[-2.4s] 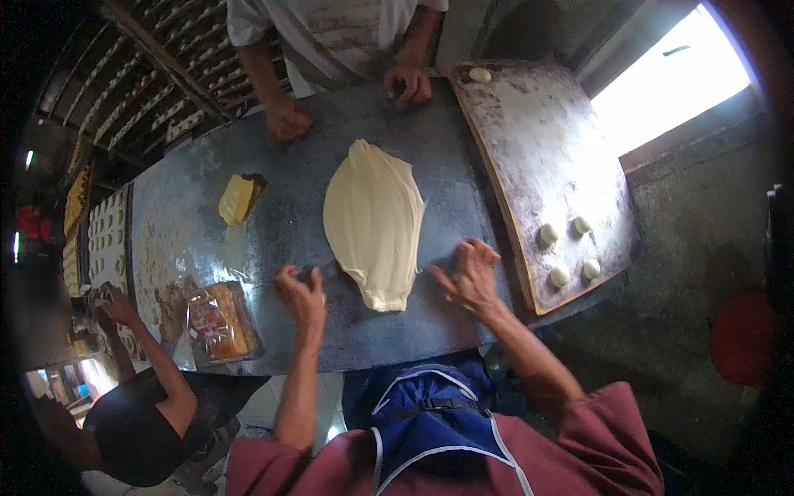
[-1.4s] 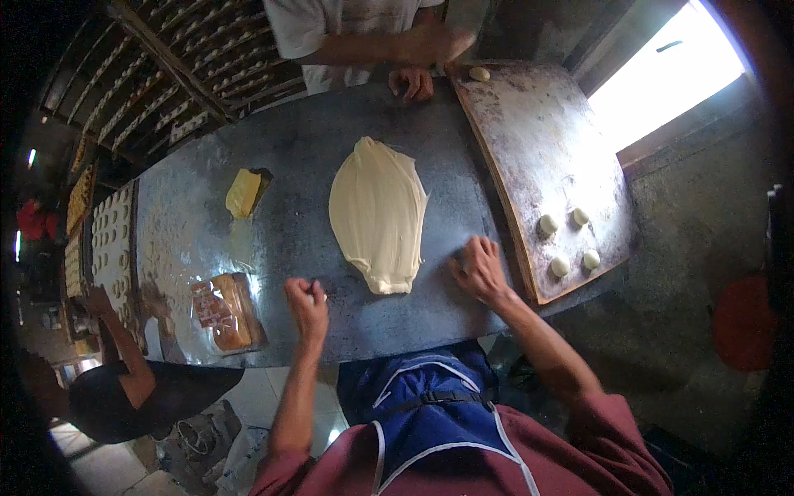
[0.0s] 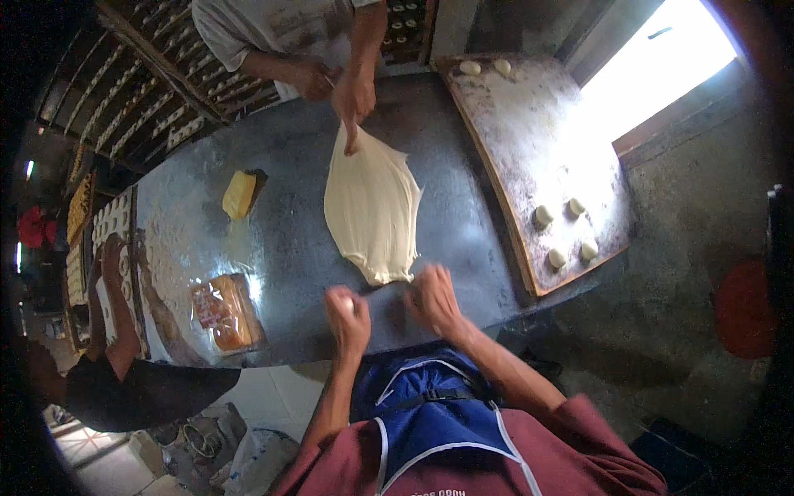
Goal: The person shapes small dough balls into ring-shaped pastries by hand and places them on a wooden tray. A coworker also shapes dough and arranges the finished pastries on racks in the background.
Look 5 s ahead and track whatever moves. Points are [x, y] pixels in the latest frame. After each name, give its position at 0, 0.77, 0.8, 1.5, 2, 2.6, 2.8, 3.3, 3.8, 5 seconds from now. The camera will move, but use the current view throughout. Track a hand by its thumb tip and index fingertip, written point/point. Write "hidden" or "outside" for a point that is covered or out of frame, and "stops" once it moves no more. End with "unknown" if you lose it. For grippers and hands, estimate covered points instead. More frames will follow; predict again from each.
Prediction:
small dough ball: [347, 304] [299, 317] [292, 312] [609, 201] stops
small dough ball: [424, 295] [478, 284] [473, 273] [610, 250] [616, 236] stops
small dough ball: hidden hidden hidden hidden hidden hidden [397, 295] [406, 340] [306, 308] [321, 306]
left hand: [358, 295]/[346, 293] [313, 306]/[303, 306] [302, 303]/[291, 303] [603, 209]/[637, 183] [485, 296]/[490, 267] [399, 278]/[415, 278] [406, 299]/[423, 314] [401, 262]/[414, 273] [361, 317]/[361, 323] [328, 299]/[317, 298]
right hand: [408, 294]/[419, 280] [457, 281]/[463, 266] [462, 271]/[467, 257] [609, 254]/[647, 235] [530, 268]/[562, 238] [432, 294]/[432, 292] [404, 263]/[395, 281] [417, 346]/[414, 347] [373, 315]/[372, 298] [454, 300]/[464, 280]

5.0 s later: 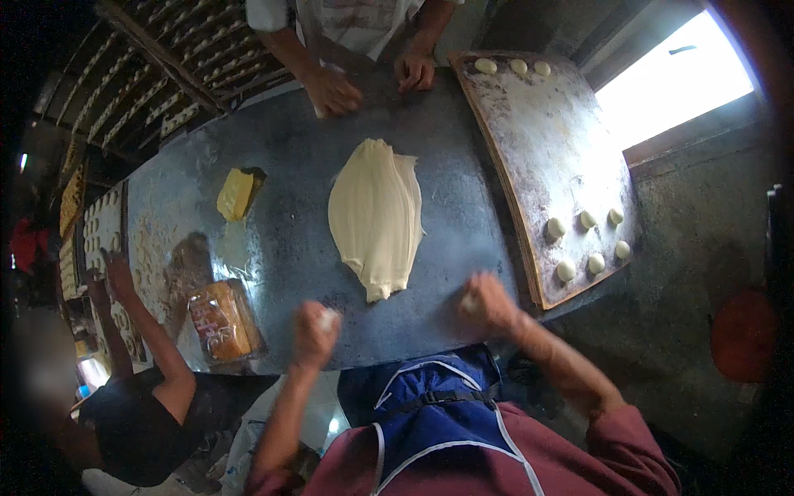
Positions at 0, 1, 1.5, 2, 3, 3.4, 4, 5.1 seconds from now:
small dough ball: [326, 320] [308, 333] [494, 266] [646, 218] [635, 218] stops
small dough ball: [469, 303] [489, 297] [556, 301] [650, 247] [641, 247] stops
small dough ball: hidden hidden hidden hidden hidden [414, 385] [339, 339] [360, 318]
left hand: [330, 306]/[319, 306] [320, 337]/[304, 318] [487, 288]/[513, 271] [627, 224]/[654, 199] [391, 336]/[387, 323] [408, 263]/[413, 269] [375, 344]/[378, 340] [369, 300]/[360, 296]
right hand: [458, 308]/[469, 289] [479, 293]/[484, 279] [548, 306]/[559, 284] [636, 251]/[665, 252] [386, 281]/[380, 293] [405, 392]/[404, 386] [381, 322]/[379, 310] [445, 292]/[452, 269]

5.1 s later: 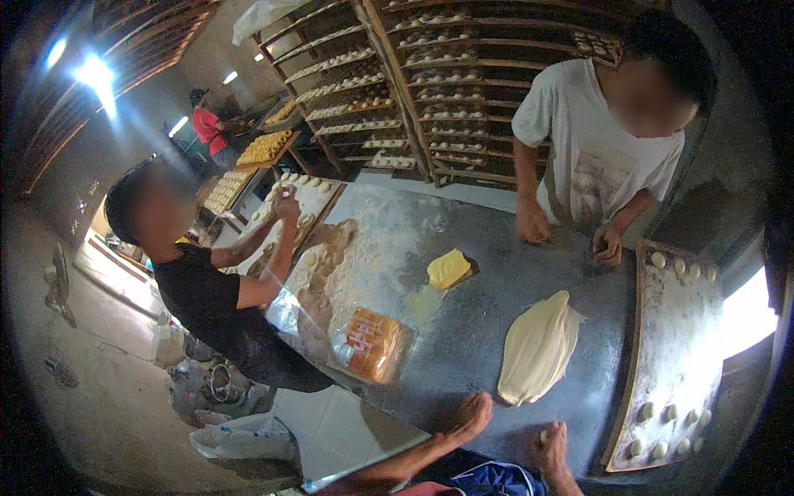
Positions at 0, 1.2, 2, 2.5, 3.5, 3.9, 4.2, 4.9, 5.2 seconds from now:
large dough slab: [538, 347] [538, 347] [538, 347] [543, 336] [570, 360] [548, 357] stops
small dough ball: [475, 413] [500, 388] [672, 342] stops
small dough ball: [543, 436] [559, 439] [662, 378] stops
small dough ball: hidden hidden hidden hidden hidden [550, 413] [555, 421] [564, 416] [566, 433]
left hand: [490, 405]/[486, 398] [492, 400]/[508, 393] [490, 403]/[483, 382] [498, 406]/[502, 411] [520, 448]/[525, 427] [470, 366]/[458, 355] [455, 376]/[445, 363] [456, 384]/[449, 373] [456, 397]/[449, 391]
right hand: [541, 430]/[557, 415] [548, 449]/[560, 434] [563, 452]/[593, 431] [517, 389]/[514, 394] [495, 385]/[492, 377] [535, 411]/[554, 398] [550, 418]/[559, 410] [553, 415]/[565, 409] [558, 431]/[567, 423]

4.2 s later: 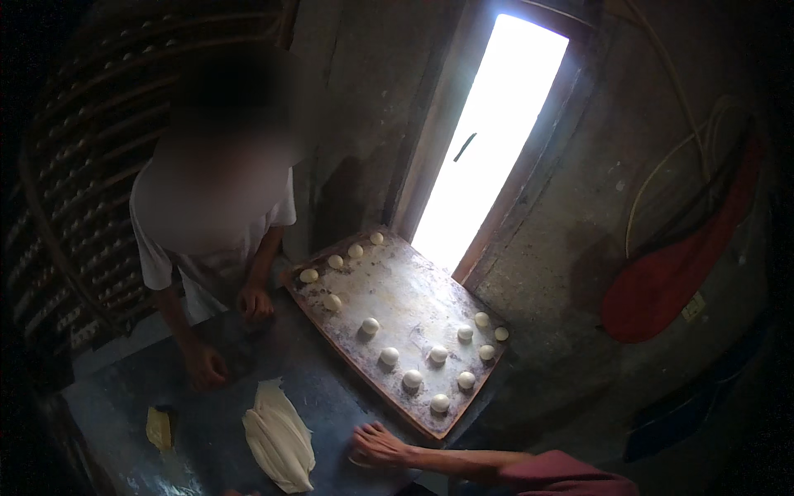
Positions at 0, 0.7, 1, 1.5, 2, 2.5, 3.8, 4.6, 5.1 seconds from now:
small dough ball: hidden hidden hidden hidden hidden outside [351, 366] [398, 307] [398, 307]
small dough ball: [362, 451] [366, 440] [385, 446] [379, 463] [371, 486] [363, 461] [400, 434] [420, 334] [420, 334]
left hand: [261, 495]/[244, 494] outside outside outside outside [254, 494]/[240, 495] [347, 381]/[361, 355] outside [307, 468]/[325, 470]
right hand: [355, 454]/[354, 443] [357, 448]/[360, 436] [377, 451]/[375, 440] outside/[319, 494] outside/[363, 488] [359, 463]/[358, 452] [397, 435]/[395, 423] [313, 471]/[295, 448] [326, 470]/[327, 467]

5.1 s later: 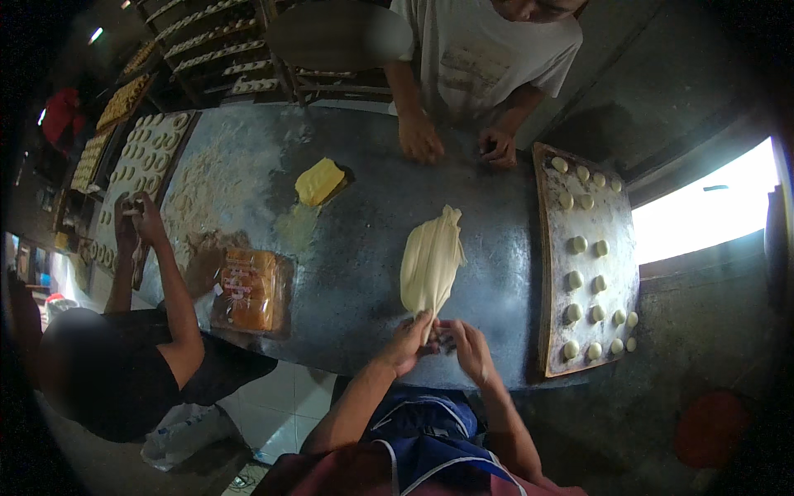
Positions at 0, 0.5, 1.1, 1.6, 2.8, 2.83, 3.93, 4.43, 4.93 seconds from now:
small dough ball: hidden [430, 328] [404, 344] [332, 301] [339, 348] [331, 341] [629, 249] [616, 255] [616, 255]
small dough ball: hidden hidden hidden [459, 324] [461, 357] [474, 350] [652, 288] [615, 287] [615, 287]
left hand: [427, 309]/[438, 323] [432, 281]/[443, 292] [421, 353]/[405, 352] [350, 294]/[328, 277] [352, 327]/[344, 322] [344, 322]/[337, 317] [617, 256]/[639, 231] [462, 326]/[453, 298] [411, 305]/[408, 284]
right hand: [447, 324]/[441, 322] [421, 343]/[430, 340] [354, 301]/[359, 298] [455, 318]/[472, 297] [447, 346]/[460, 334] [454, 341]/[467, 330] [644, 286]/[671, 288] [546, 342]/[550, 341] [424, 295]/[405, 311]

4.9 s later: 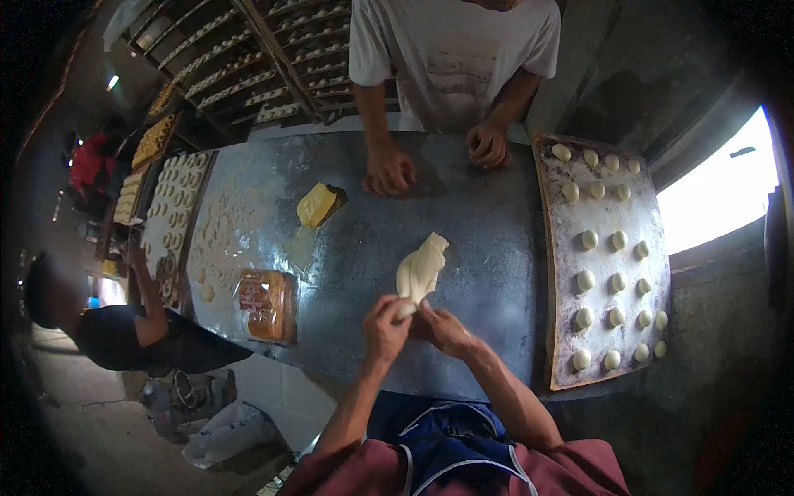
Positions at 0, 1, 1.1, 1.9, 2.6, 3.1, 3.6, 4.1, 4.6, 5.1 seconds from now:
large dough slab: [421, 269] [422, 285] [425, 286] [418, 297] stops
small dough ball: [404, 309] [391, 358] [389, 356] [366, 338] [346, 320] [368, 330] [330, 313] [462, 291] [676, 256] [657, 208]
small dough ball: hidden hidden hidden [468, 369] [488, 347] [462, 355] [500, 332] [499, 371] [676, 284] [676, 284]
left hand: [410, 315]/[405, 295] [407, 331]/[408, 338] [399, 336]/[398, 339] [372, 332]/[360, 324] [359, 318]/[351, 312] [370, 316]/[360, 311] [335, 312]/[330, 307] [448, 306]/[473, 295] [655, 259]/[678, 237] [405, 329]/[384, 305]
right hand: [423, 305]/[408, 320] [363, 301]/[372, 303] [358, 300]/[371, 304] [451, 365]/[462, 352] [466, 347]/[479, 337] [452, 347]/[467, 343] [486, 332]/[497, 331] [494, 376]/[497, 360] [657, 289]/[694, 294] [475, 369]/[457, 370]

